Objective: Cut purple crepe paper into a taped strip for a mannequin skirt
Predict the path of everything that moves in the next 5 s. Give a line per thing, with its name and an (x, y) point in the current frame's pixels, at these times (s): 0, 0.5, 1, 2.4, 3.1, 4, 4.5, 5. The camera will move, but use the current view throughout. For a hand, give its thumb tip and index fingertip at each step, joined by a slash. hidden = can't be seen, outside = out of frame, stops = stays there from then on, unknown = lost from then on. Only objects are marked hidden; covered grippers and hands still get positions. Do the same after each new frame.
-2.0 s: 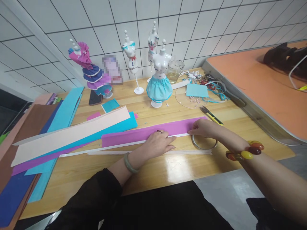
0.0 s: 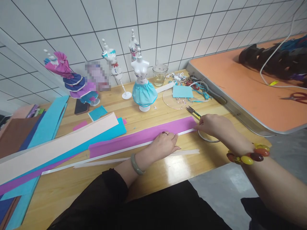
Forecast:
thin tape roll: (209, 134) (209, 134) (209, 133) (217, 129) hidden (192, 144) hidden hidden
white tape backing strip: (122, 150) (122, 151) (122, 150) (126, 149) (126, 148) (131, 150) (120, 156) (103, 163)
left hand: (180, 150)/(177, 137) (180, 150)/(178, 136) (184, 149)/(182, 135) (201, 144)/(199, 129) (181, 164)/(178, 154) (92, 178)/(96, 168) (73, 181)/(77, 170) (47, 186)/(48, 175)
right hand: (195, 127)/(202, 128) (195, 127)/(202, 130) (194, 128)/(201, 129) (202, 126)/(206, 125) (204, 124)/(209, 122) (135, 167)/(135, 151) (102, 182)/(101, 163) (84, 191)/(80, 172)

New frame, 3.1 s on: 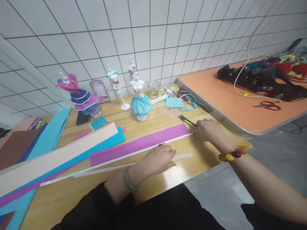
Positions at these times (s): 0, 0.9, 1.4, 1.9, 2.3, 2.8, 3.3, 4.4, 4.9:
narrow pale peach paper strip: (126, 167) (126, 167) (126, 167) (126, 167) (126, 167) (126, 167) (126, 167) (112, 171) (129, 161)
white tape backing strip: (125, 156) (130, 156) (120, 162) (104, 169) (109, 166) (112, 166) (96, 177) (108, 167) (128, 159)
left hand: (176, 166)/(173, 156) (93, 185)/(97, 174) (74, 189)/(78, 178) (47, 195)/(49, 185) (49, 187)/(51, 186) (46, 184)/(49, 189) (33, 181)/(39, 186) (81, 183)/(87, 180) (97, 179)/(101, 178)
right hand: (194, 130)/(199, 128) (134, 172)/(134, 156) (102, 189)/(102, 170) (84, 199)/(81, 180) (81, 199)/(86, 177) (87, 195)/(88, 178) (95, 203)/(91, 194) (104, 170)/(115, 171) (126, 160)/(136, 162)

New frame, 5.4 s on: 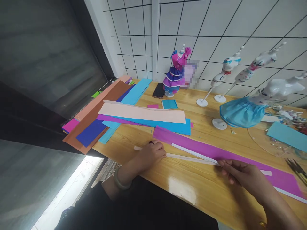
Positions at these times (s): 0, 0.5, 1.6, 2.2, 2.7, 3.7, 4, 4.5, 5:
narrow pale peach paper strip: (198, 160) (199, 162) (196, 167) (192, 168) (198, 171) (182, 158) (199, 171) (199, 191) (200, 191)
white tape backing strip: (216, 162) (238, 171) (247, 177) (266, 189) outside (243, 168) stops
left hand: (166, 155)/(163, 156) (168, 158)/(165, 158) (170, 165)/(168, 167) (167, 167)/(170, 167) (160, 162)/(161, 164) (157, 149)/(159, 152) (162, 153)/(163, 154) (171, 156)/(176, 158) (153, 142)/(156, 136)
right hand: (219, 163)/(219, 169) (244, 174)/(243, 180) (218, 160)/(214, 155) (217, 160)/(213, 155) (257, 180)/(254, 174) (199, 168)/(194, 166) (241, 198)/(237, 188) (214, 185)/(209, 167) (177, 157)/(176, 162)

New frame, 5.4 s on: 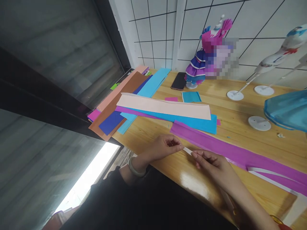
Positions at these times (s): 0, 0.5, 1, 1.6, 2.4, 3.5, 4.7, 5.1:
narrow pale peach paper strip: (227, 199) (210, 160) (219, 158) (221, 158) (222, 156) stops
left hand: (184, 147)/(182, 148) (173, 134)/(173, 137) (172, 131)/(172, 134) (172, 131)/(170, 133) (173, 130)/(171, 133) (173, 130)/(169, 133) (173, 131)/(167, 129) (173, 130)/(168, 129)
right hand: (194, 155)/(195, 164) (214, 163)/(211, 166) (225, 163)/(224, 163) (226, 163)/(225, 161) (227, 161)/(225, 159) (229, 157)/(226, 159) stops

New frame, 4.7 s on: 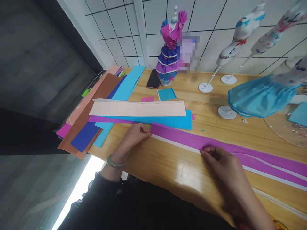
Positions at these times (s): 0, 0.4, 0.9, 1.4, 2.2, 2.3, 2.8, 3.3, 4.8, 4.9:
narrow pale peach paper strip: (198, 151) (198, 151) (199, 152) (204, 152) (213, 157) (220, 165) (201, 177) (198, 176) (208, 172) (210, 171)
white tape backing strip: (278, 168) (278, 168) (278, 168) (278, 168) (278, 168) (278, 168) outside outside outside outside
left hand: (151, 134)/(145, 133) (151, 134)/(147, 133) (184, 146)/(183, 144) (202, 151)/(205, 148) (203, 156)/(210, 152) (203, 155)/(210, 153) (201, 155)/(205, 158) (201, 154)/(206, 158) (203, 155)/(210, 150) (204, 155)/(209, 150)
right hand: (203, 152)/(203, 152) (203, 152)/(202, 152) (205, 152)/(202, 150) (208, 153)/(203, 148) (245, 158)/(238, 153) (242, 171)/(234, 162) (252, 181)/(238, 161) (234, 161)/(226, 155) (213, 185)/(208, 188) (218, 183)/(212, 188)

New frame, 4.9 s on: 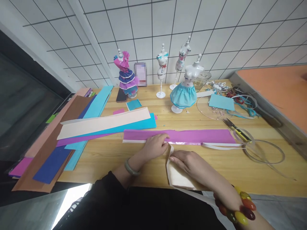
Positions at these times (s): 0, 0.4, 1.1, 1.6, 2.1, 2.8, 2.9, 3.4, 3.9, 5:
narrow pale peach paper strip: (170, 153) (174, 148) (183, 144) (186, 145) (183, 143) (181, 142) (182, 142) (184, 142) (197, 142) (191, 139)
white tape backing strip: (242, 146) (242, 146) (242, 146) (242, 146) (242, 146) (242, 146) (242, 146) (242, 146) (251, 146) (259, 138)
left hand: (165, 143)/(169, 139) (168, 144)/(169, 139) (168, 143)/(168, 139) (169, 143)/(168, 139) (169, 143)/(168, 139) (168, 143)/(168, 139) (168, 143)/(167, 138) (178, 149)/(176, 146) (201, 143)/(201, 144) (204, 144)/(200, 144)
right hand: (171, 158)/(172, 165) (170, 157)/(174, 162) (193, 147)/(189, 142) (202, 145)/(200, 144) (202, 143)/(201, 139) (201, 141)/(200, 137) (202, 141)/(200, 137) (212, 144)/(211, 141) (208, 151)/(203, 148) (240, 147)/(236, 147)

